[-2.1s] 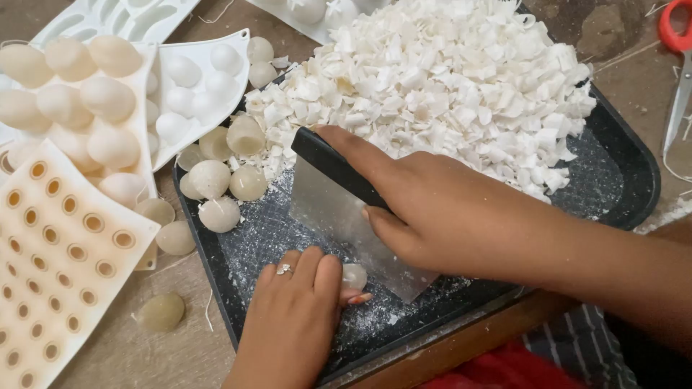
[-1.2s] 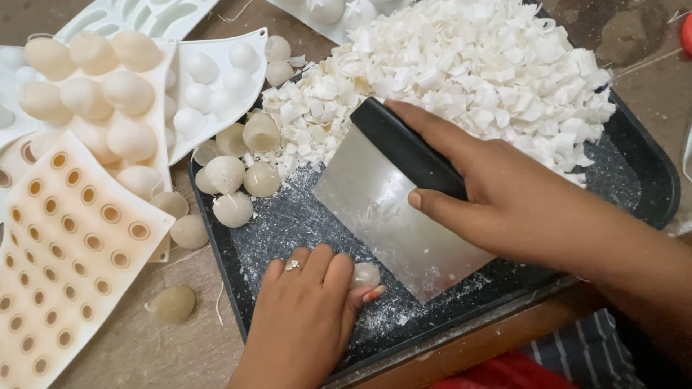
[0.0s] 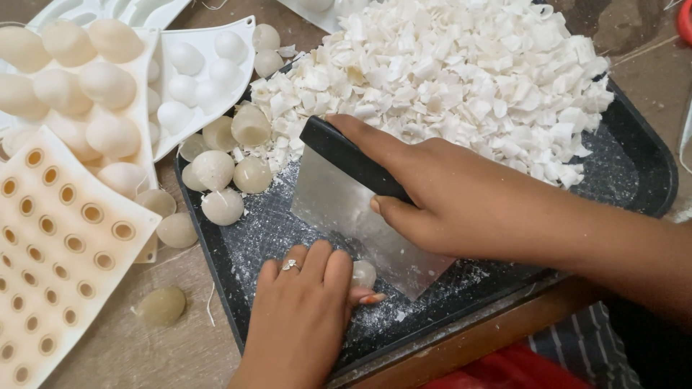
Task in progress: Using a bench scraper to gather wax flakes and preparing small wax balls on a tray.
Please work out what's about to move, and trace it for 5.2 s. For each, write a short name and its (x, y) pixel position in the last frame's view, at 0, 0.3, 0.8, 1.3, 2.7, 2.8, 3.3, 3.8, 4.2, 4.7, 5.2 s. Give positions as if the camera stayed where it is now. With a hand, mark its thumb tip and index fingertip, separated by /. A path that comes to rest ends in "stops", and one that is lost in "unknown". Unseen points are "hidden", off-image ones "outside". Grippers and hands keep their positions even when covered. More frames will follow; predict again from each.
metal bench scraper with black handle: (365, 205) (366, 205) (435, 159) (513, 89) outside outside (453, 126) (419, 187) (410, 207) (382, 205) (357, 209)
small translucent wax ball: (362, 274) (365, 273) (368, 271) (368, 272) (362, 275) (356, 267) (368, 259) (363, 261) stops
left hand: (375, 290)/(341, 280) (372, 285)/(344, 279) (370, 286)/(349, 278) (373, 287)/(347, 276) (371, 298)/(364, 252) (363, 289)/(355, 243) (364, 273)/(335, 261) (369, 277)/(340, 273) (367, 278)/(342, 274) (367, 276)/(341, 272) (373, 276)/(344, 272)
right hand: (377, 208)/(332, 113) (379, 210)/(333, 110) (429, 157)/(406, 60) (524, 95)/outside outside outside (475, 127)/(474, 5) (430, 190)/(413, 98) (414, 214)/(409, 122) (392, 235)/(378, 127) (384, 229)/(335, 120)

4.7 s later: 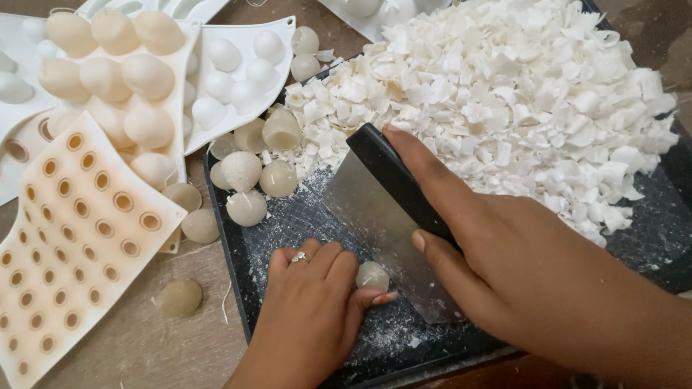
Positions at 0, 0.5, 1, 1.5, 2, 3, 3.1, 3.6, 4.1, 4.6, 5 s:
metal bench scraper with black handle: (400, 221) (374, 223) (386, 213) (499, 113) (557, 50) (384, 213) (382, 216) (383, 216) (380, 212) (356, 210) (394, 191)
left hand: (376, 290)/(351, 283) (382, 291)/(353, 283) (382, 290)/(355, 286) (376, 298)/(350, 291) (380, 300)/(337, 276) (370, 295)/(342, 284) (371, 296)/(341, 287) (368, 299)/(340, 291) (364, 292)/(342, 284) stops
right hand: (407, 253)/(404, 142) (399, 247)/(361, 131) (401, 212)/(360, 120) (503, 114)/(472, 6) (591, 34)/(592, 49) (398, 230)/(361, 121) (399, 237)/(356, 127) (392, 234)/(350, 123) (384, 214)/(338, 111) (371, 221)/(313, 124) (390, 196)/(353, 102)

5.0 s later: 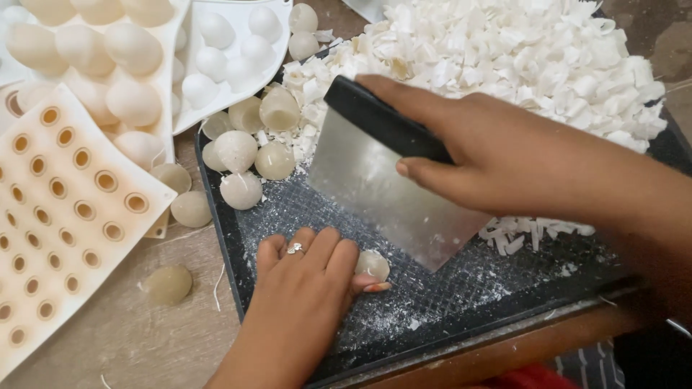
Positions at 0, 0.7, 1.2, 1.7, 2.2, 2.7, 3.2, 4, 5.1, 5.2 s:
metal bench scraper with black handle: (397, 173) (540, 59) (465, 92) (396, 193) (389, 198) (380, 196) (366, 195) (424, 143) (510, 48) (503, 53)
left hand: (366, 278)/(345, 270) (357, 284)/(335, 271) (374, 283)/(340, 270) (371, 280)/(343, 274) (373, 284)/(348, 282) (376, 285)/(351, 283) (381, 287)/(355, 280) (356, 284)/(355, 275) (386, 278)/(350, 264) (380, 276)/(362, 244)
right hand: (393, 178)/(357, 82) (522, 37)/(538, 7) (492, 72)/(515, 41) (390, 189)/(360, 95) (391, 186)/(347, 110) (379, 191)/(339, 106) (374, 197)/(324, 103) (441, 144)/(412, 58) (540, 9)/(551, 15) (527, 12)/(525, 8)

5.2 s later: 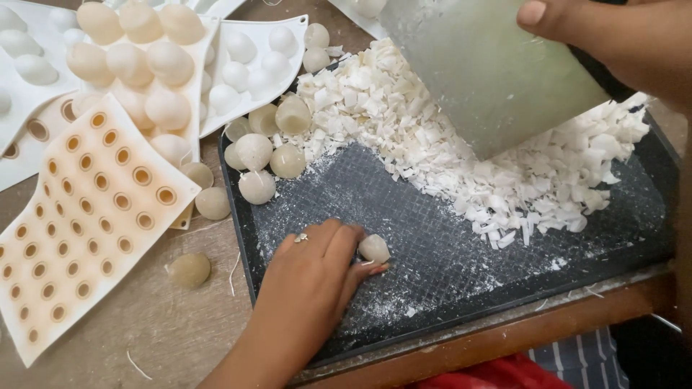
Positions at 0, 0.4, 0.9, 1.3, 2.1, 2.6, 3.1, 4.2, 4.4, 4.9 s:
metal bench scraper with black handle: (500, 54) (484, 61) (473, 69) (462, 76) (378, 195) (370, 200) (347, 198) (519, 80) (543, 60) (399, 167)
small translucent wax ball: (373, 250) (371, 253) (374, 266) (375, 262) (379, 262) (386, 265) (386, 262) stops
left hand: (377, 270)/(360, 239) (377, 290)/(356, 240) (372, 277)/(372, 249) (377, 293)/(366, 258) (388, 282)/(350, 274) (387, 277)/(362, 276) (389, 273)/(368, 271) (395, 279)/(363, 274) (385, 274)/(362, 271) (394, 278)/(359, 265)
right hand: (521, 14)/(522, 10) (505, 35)/(517, 22) (497, 44)/(512, 34) (482, 58)/(500, 37) (405, 228)/(365, 120) (401, 226)/(349, 126) (397, 235)/(329, 134) (520, 57)/(533, 5) (554, 32)/(553, 37) (409, 182)/(361, 72)

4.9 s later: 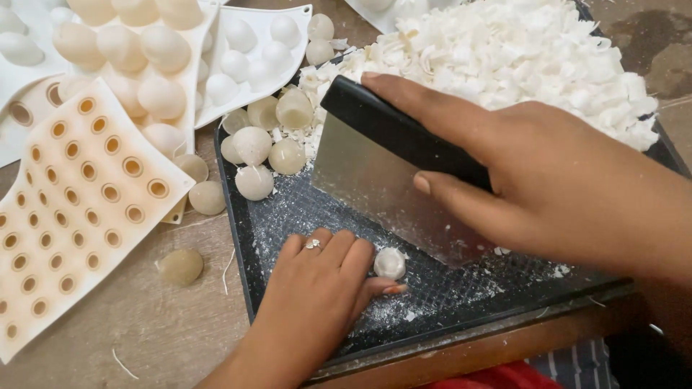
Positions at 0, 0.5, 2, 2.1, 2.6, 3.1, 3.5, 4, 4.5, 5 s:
metal bench scraper with black handle: (409, 173) (385, 189) (391, 196) (394, 194) (393, 194) (385, 193) (376, 195) (355, 195) (445, 142) (557, 55)
left hand: (395, 284)/(360, 270) (388, 277)/(360, 270) (386, 276)/(359, 268) (383, 276)/(359, 267) (383, 274)/(365, 269) (383, 274)/(371, 267) (385, 275)/(376, 266) (391, 279)/(380, 271) (388, 282)/(377, 271) (382, 280)/(351, 259)
right hand: (418, 189)/(375, 74) (404, 212)/(359, 108) (413, 218)/(364, 113) (417, 218)/(370, 112) (411, 211)/(369, 105) (413, 212)/(362, 112) (406, 217)/(344, 114) (377, 213)/(321, 117) (466, 147)/(427, 52) (567, 61)/(572, 33)

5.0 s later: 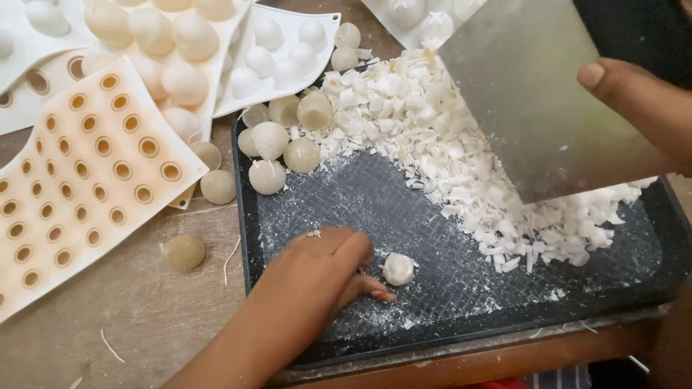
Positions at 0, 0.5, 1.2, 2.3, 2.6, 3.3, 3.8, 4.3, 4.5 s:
metal bench scraper with black handle: (562, 92) (444, 199) (431, 210) (560, 143) (509, 180) (450, 203) (439, 208) (427, 206) (427, 205)
small translucent wax ball: (398, 269) (402, 267) (405, 265) (401, 262) (405, 260) (409, 261) (410, 264) (413, 264) (415, 268)
left hand: (382, 290)/(354, 267) (408, 296)/(373, 272) (404, 283)/(384, 274) (418, 307)/(376, 277) (412, 285)/(374, 264) (418, 284)/(382, 270) (418, 286)/(385, 271) (421, 283)/(388, 273) (422, 287)/(389, 274)
right hand: (572, 98)/(577, 73) (474, 213)/(452, 104) (456, 229)/(437, 124) (588, 146)/(606, 31) (530, 201)/(535, 78) (463, 224)/(474, 105) (456, 228)/(450, 107) (447, 223)/(429, 109) (454, 221)/(437, 115)

